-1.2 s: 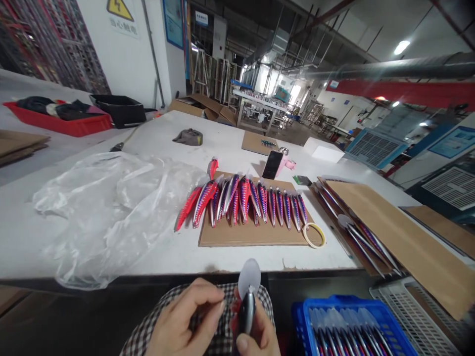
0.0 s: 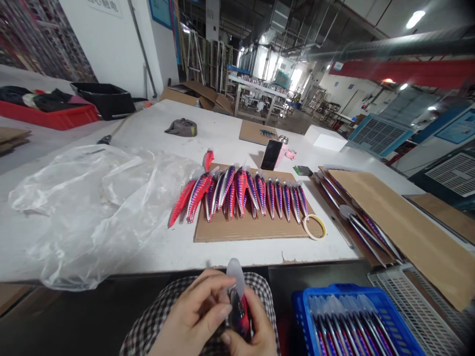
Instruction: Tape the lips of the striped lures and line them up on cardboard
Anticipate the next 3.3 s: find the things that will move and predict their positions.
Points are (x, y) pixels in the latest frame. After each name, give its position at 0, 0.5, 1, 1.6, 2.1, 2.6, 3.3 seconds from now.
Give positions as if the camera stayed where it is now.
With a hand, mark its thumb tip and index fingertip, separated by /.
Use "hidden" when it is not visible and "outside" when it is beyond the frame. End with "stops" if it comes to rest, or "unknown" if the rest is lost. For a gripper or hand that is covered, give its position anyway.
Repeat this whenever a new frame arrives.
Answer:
left hand: (226, 303)/(234, 286) (222, 297)/(227, 292) (219, 295)/(225, 291) (222, 293)/(227, 292) (223, 295)/(226, 295) (221, 295)/(223, 294) (221, 295)/(221, 307)
right hand: (224, 334)/(239, 288) (231, 332)/(237, 289) (234, 329)/(240, 292) (234, 328)/(242, 292) (233, 328)/(240, 291) (234, 331)/(238, 292) (235, 326)/(239, 292)

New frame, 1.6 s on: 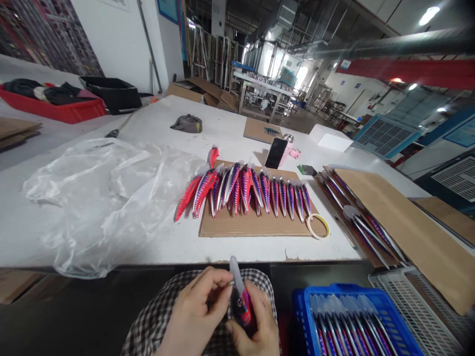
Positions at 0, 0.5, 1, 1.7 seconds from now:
left hand: (227, 286)/(232, 285) (228, 288)/(232, 288) (226, 288)/(228, 288) (227, 288)/(227, 299)

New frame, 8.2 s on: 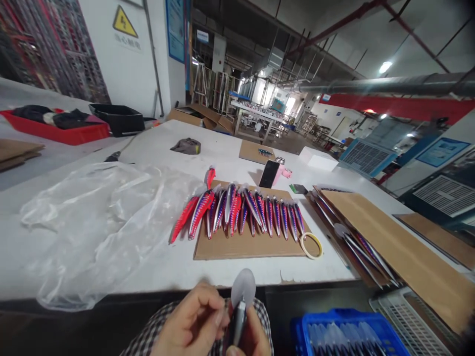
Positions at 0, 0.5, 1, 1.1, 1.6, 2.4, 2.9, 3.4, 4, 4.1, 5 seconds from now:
left hand: (222, 312)/(220, 313) (225, 311)/(225, 317) (224, 314)/(227, 319) (227, 315)/(228, 317) (223, 311)/(227, 309) (226, 320)/(230, 307) (228, 311)/(227, 311) (223, 311)/(227, 310) (223, 312)/(226, 313) (223, 312)/(225, 316) (220, 313)/(220, 326)

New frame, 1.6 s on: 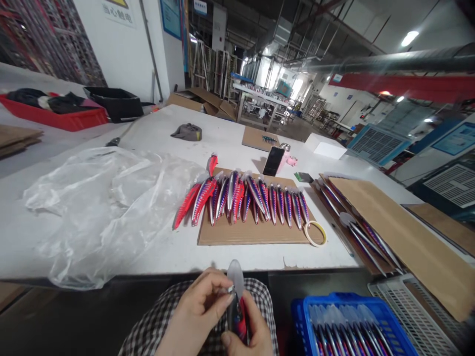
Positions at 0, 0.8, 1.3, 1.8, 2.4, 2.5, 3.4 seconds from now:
left hand: (227, 294)/(230, 292) (229, 302)/(233, 290) (231, 294)/(230, 293) (226, 294)/(230, 293) (226, 295)/(229, 296) (226, 295)/(229, 298) (223, 296)/(223, 308)

